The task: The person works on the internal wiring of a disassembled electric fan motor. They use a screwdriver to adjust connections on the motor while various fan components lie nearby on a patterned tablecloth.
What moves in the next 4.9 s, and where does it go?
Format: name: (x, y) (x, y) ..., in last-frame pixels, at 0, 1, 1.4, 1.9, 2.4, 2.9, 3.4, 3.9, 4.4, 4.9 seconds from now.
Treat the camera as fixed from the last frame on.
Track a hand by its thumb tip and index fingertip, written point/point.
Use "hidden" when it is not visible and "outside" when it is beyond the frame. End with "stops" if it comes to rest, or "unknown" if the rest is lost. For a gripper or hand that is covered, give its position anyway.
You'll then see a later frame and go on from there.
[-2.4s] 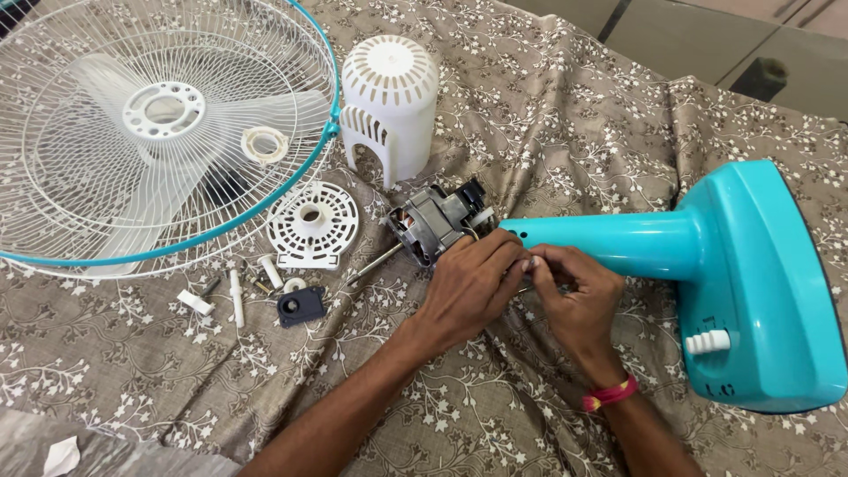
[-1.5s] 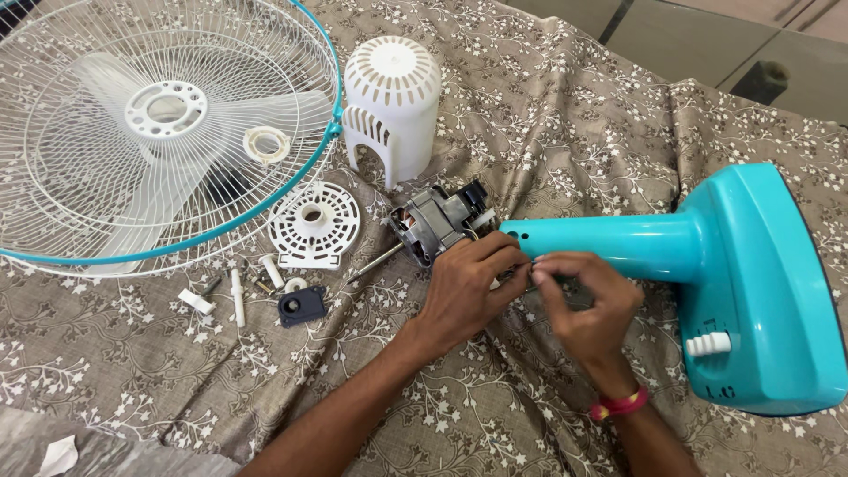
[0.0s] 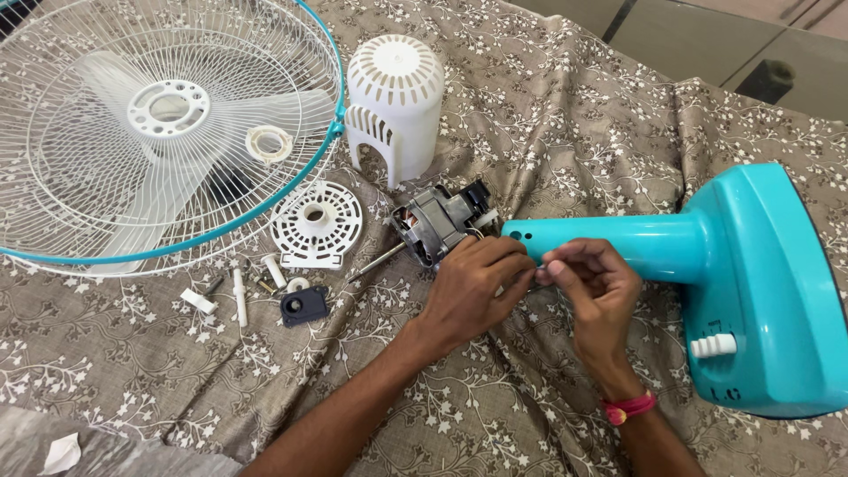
right hand: (553, 261)/(560, 252) (559, 261)/(561, 252) (543, 273)/(549, 267) (548, 263)/(551, 262) (546, 270)/(547, 266) (546, 265)/(549, 258) (540, 271)/(542, 266) (554, 256)/(550, 259) (555, 262)/(553, 266) (532, 281)/(530, 267)

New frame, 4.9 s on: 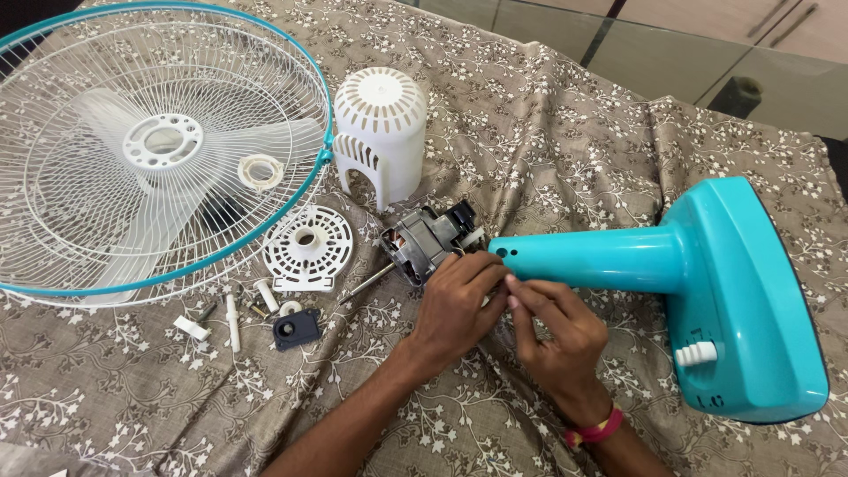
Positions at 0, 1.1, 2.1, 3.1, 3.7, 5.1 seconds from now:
right hand: (515, 294)/(512, 280) (521, 287)/(523, 271) (520, 285)/(524, 277) (521, 282)/(521, 274) (527, 279)/(530, 269) (520, 279)/(522, 270)

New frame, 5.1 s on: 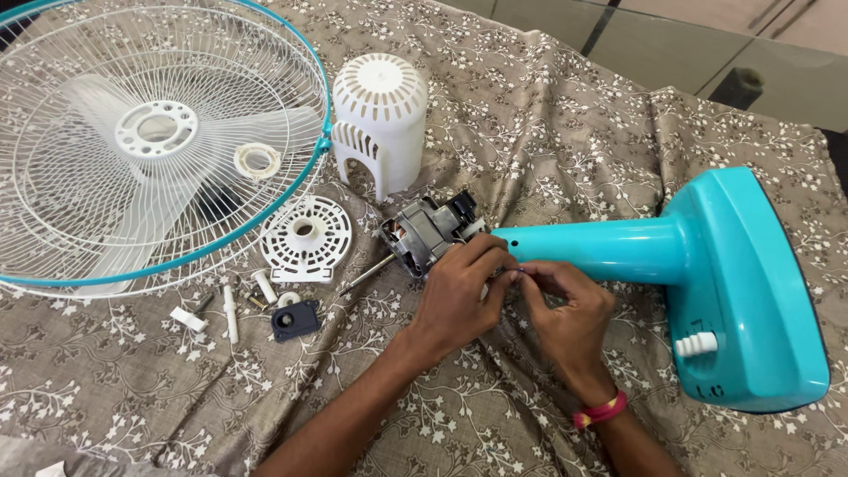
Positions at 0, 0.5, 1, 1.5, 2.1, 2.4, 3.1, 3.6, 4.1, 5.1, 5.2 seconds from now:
bundle of thin motor wires: (517, 269) (509, 268) (502, 255) (502, 258) (504, 259) (504, 259) (504, 260) (498, 258) (500, 262) hidden hidden
left hand: (510, 278)/(508, 266) (493, 283)/(509, 264) (484, 282)/(488, 262) (482, 289)/(483, 271) (479, 290)/(485, 273) (482, 292)/(485, 276) (479, 295)/(483, 277) (486, 302)/(483, 280) (485, 304)/(481, 289) stops
right hand: (524, 272)/(527, 263) (520, 296)/(525, 288) (517, 294)/(519, 284) (547, 294)/(539, 277) (540, 283)/(539, 274) (543, 285)/(526, 275) (537, 280)/(521, 270) (523, 278)/(523, 277) (534, 278)/(522, 273) (514, 268)/(516, 267) (517, 263)/(518, 261)

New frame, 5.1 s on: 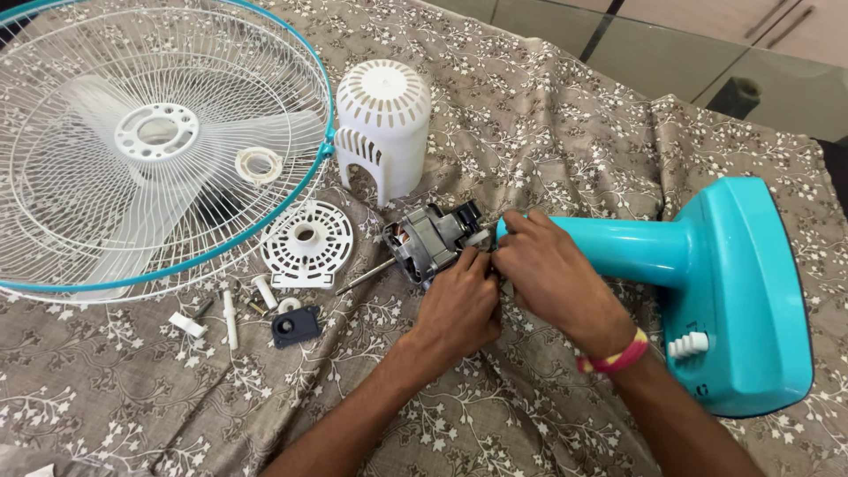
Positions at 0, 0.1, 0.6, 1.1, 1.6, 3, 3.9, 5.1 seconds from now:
green-handled screwdriver: hidden hidden hidden hidden (522, 267) hidden hidden (529, 320)
left hand: (484, 309)/(480, 288) (485, 313)/(478, 294) (492, 295)/(493, 273) (482, 298)/(489, 289) (487, 292)/(505, 271) (483, 312)/(490, 295) (500, 284)/(503, 276) (500, 273)/(503, 252)
right hand: (515, 274)/(516, 273) (518, 269)/(518, 267) (514, 271)/(483, 239) (520, 280)/(492, 245) (554, 191)/(531, 135) (437, 230)/(441, 201) (498, 239)/(489, 247) (521, 281)/(517, 277)

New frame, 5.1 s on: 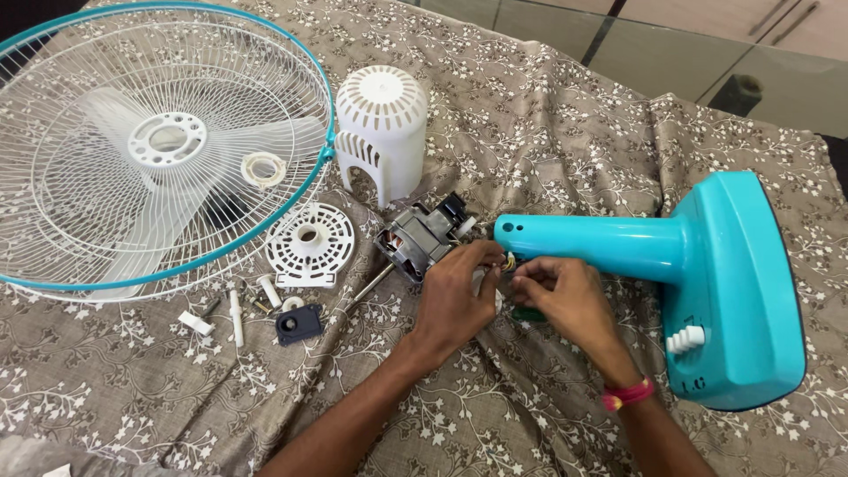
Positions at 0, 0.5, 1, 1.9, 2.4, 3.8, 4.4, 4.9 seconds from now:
right hand: (518, 280)/(515, 276) (527, 262)/(519, 260) (519, 272)/(531, 254) (516, 266)/(519, 254) (513, 268)/(514, 258) stops

